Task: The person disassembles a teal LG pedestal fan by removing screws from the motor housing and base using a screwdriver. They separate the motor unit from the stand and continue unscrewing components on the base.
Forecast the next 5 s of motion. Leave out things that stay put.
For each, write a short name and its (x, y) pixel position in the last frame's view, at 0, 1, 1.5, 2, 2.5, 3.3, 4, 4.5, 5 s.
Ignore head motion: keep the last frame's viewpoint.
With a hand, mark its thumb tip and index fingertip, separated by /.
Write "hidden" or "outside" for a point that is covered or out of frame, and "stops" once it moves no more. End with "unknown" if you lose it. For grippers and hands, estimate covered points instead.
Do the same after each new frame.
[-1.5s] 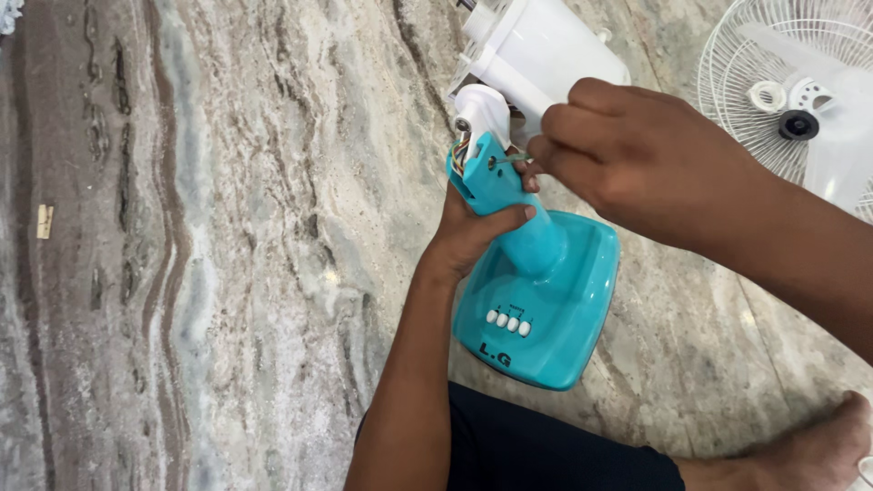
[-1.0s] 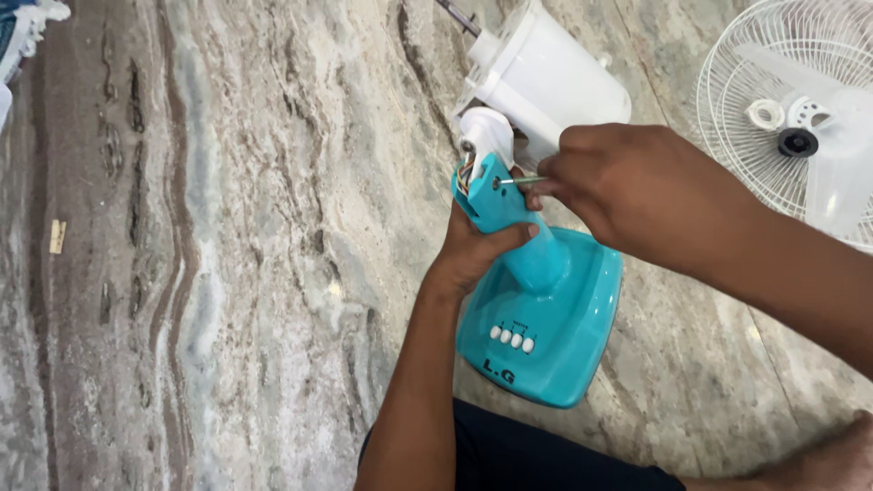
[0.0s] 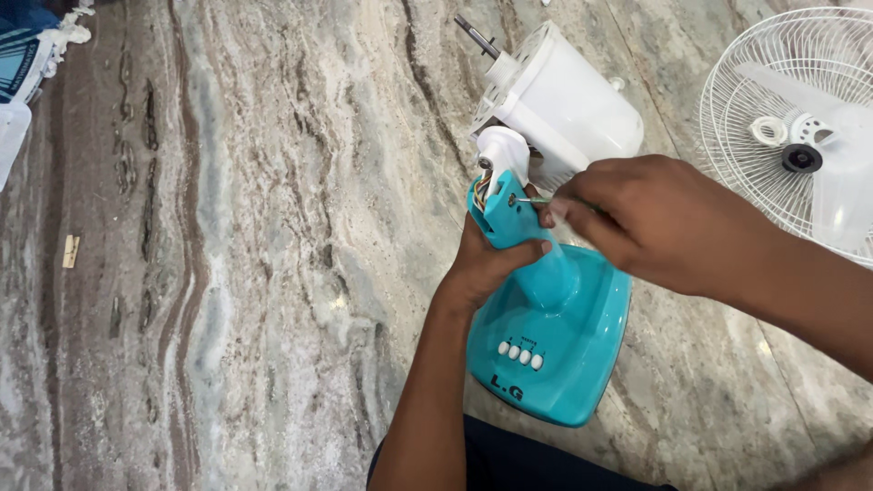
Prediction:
teal table fan with white motor housing: (536, 251) (532, 254) (535, 257) (525, 254) (515, 256) (519, 269) (519, 264) (526, 267) (527, 265)
green-handled screwdriver: (546, 200) (546, 203) (551, 202) (537, 194) (548, 191) (546, 208) (518, 214) (531, 206) (547, 204)
left hand: (544, 248)/(533, 198) (545, 251)/(533, 201) (548, 254)/(538, 198) (542, 227)/(529, 199) (520, 236)/(506, 199) (526, 253)/(522, 218) (534, 243)/(520, 206) (537, 243)/(529, 208) (542, 240)/(539, 216)
right hand: (571, 224)/(578, 218) (576, 214)/(563, 196) (604, 214)/(575, 191) (561, 215)/(543, 200) (555, 215)/(552, 195) (554, 225)/(541, 202) (571, 240)/(532, 215) (588, 222)/(552, 192) (566, 216)/(571, 212)

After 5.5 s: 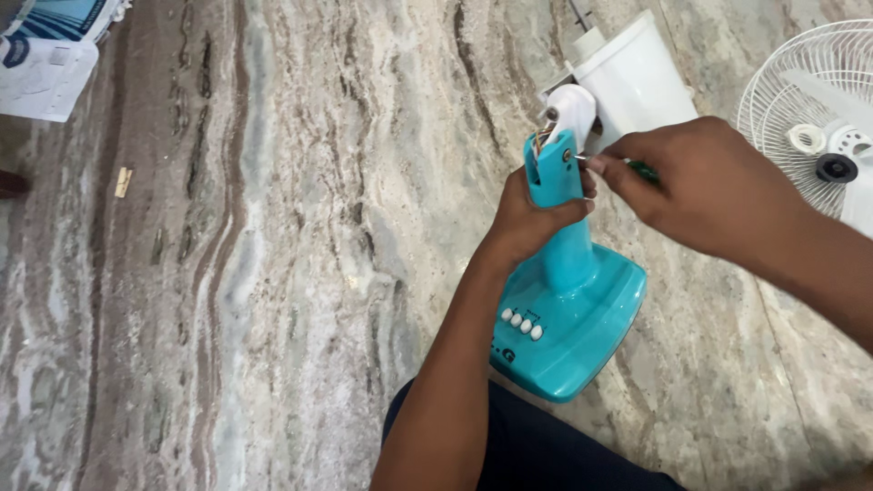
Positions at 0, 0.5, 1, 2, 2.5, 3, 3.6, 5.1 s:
teal table fan with white motor housing: (565, 229) (577, 224) (583, 226) (576, 232) (580, 233) stops
green-handled screwdriver: (621, 164) (615, 152) (650, 156) (625, 169) (635, 172) (637, 165) (642, 160) (680, 167)
left hand: (588, 205)/(589, 174) (602, 200)/(601, 154) (613, 204)/(613, 161) (603, 210)/(605, 178) (607, 210)/(608, 172) (613, 207)/(617, 169) stops
right hand: (600, 173)/(607, 170) (641, 175)/(625, 146) (664, 168)/(651, 159) (642, 191)/(636, 163) (641, 176)/(618, 201) (652, 183)/(647, 164) (697, 193)/(656, 148) (677, 177)/(674, 161)

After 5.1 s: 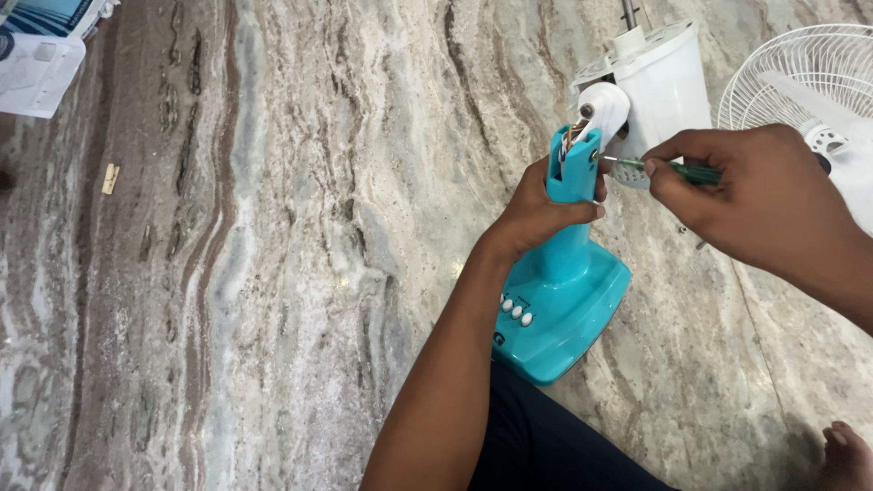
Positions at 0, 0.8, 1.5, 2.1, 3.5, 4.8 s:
green-handled screwdriver: (660, 168) (657, 163) (661, 163) (661, 165) (639, 164) (637, 164)
right hand: (657, 176)/(655, 162) (668, 174)/(664, 164) (669, 173)/(665, 165) (672, 172)/(668, 165) (665, 183)/(661, 189) (657, 172)/(647, 180)

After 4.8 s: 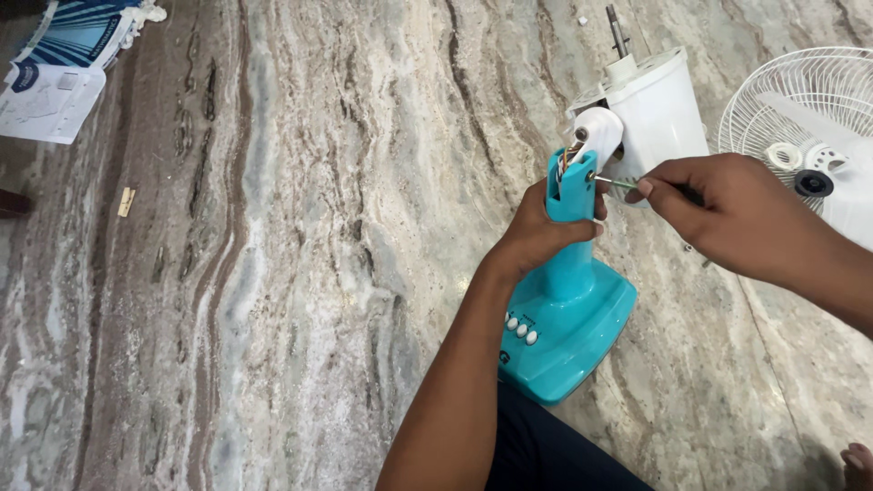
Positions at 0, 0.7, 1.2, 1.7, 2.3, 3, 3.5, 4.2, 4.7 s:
right hand: (652, 194)/(643, 201) (635, 188)/(626, 199) (647, 203)/(650, 203) (633, 205)/(638, 185) (676, 212)/(638, 172) (659, 208)/(637, 175) (690, 218)/(639, 172) (677, 205)/(662, 178) (647, 207)/(636, 189)

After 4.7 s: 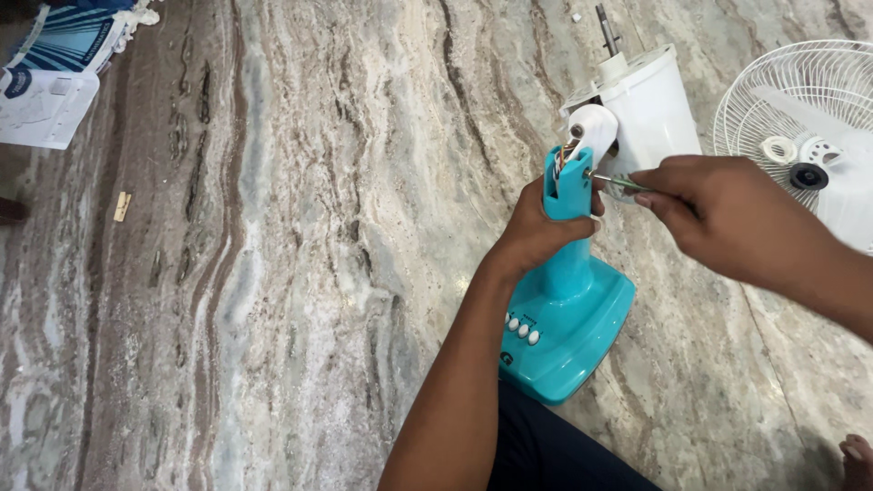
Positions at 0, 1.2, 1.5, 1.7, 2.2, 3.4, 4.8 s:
green-handled screwdriver: (632, 185) (631, 179) (614, 181) (613, 180) (615, 182) (597, 174) (588, 172)
left hand: (595, 225)/(598, 188) (589, 225)/(591, 188) (581, 225)/(584, 194) (580, 223)/(584, 192) (585, 222)/(587, 198) (582, 216)/(576, 184) (579, 218)/(575, 189)
right hand: (644, 203)/(632, 185) (639, 202)/(632, 182) (657, 203)/(631, 175) (673, 215)/(620, 169) (630, 200)/(633, 181) (619, 189)/(612, 175) (610, 189)/(612, 178)

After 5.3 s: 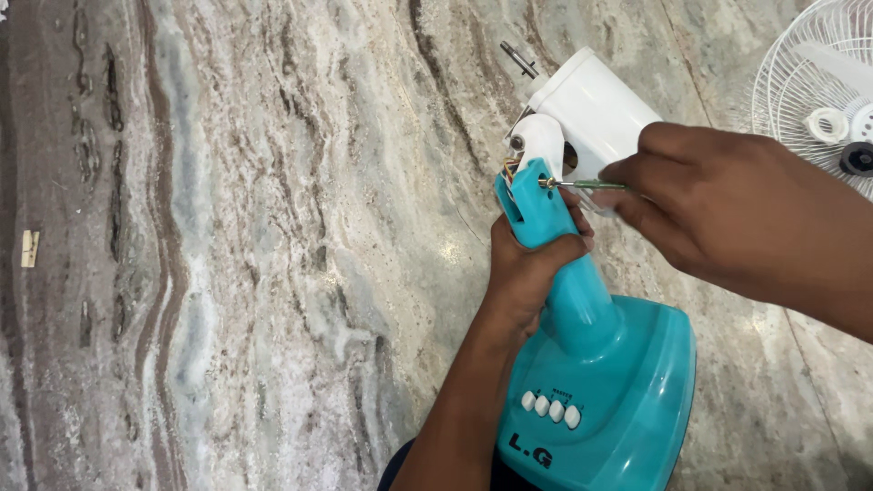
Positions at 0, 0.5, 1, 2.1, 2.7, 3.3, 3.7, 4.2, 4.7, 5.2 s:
teal table fan with white motor housing: (573, 273) (573, 275) (570, 275) (583, 289) (584, 290) (590, 293) (594, 304) (590, 293) (579, 272) (578, 271)
green-handled screwdriver: (600, 184) (595, 183) (584, 186) (589, 211) (608, 199) (577, 216) (556, 271) (589, 209) (627, 198) (630, 195)
left hand: (583, 242)/(576, 201) (583, 244)/(575, 202) (582, 242)/(572, 201) (591, 270)/(594, 223) (590, 271)/(583, 219) (594, 263)/(583, 212) (602, 267)/(584, 206) (595, 269)/(587, 216) (581, 249)/(570, 204) (581, 243)/(567, 200)
right hand: (627, 216)/(627, 190) (634, 194)/(623, 174) (634, 204)/(604, 179) (613, 252)/(621, 216) (650, 214)/(631, 190) (560, 226)/(567, 207) (600, 230)/(581, 207) (574, 237)/(592, 208) (616, 223)/(608, 189) (616, 202)/(611, 191)

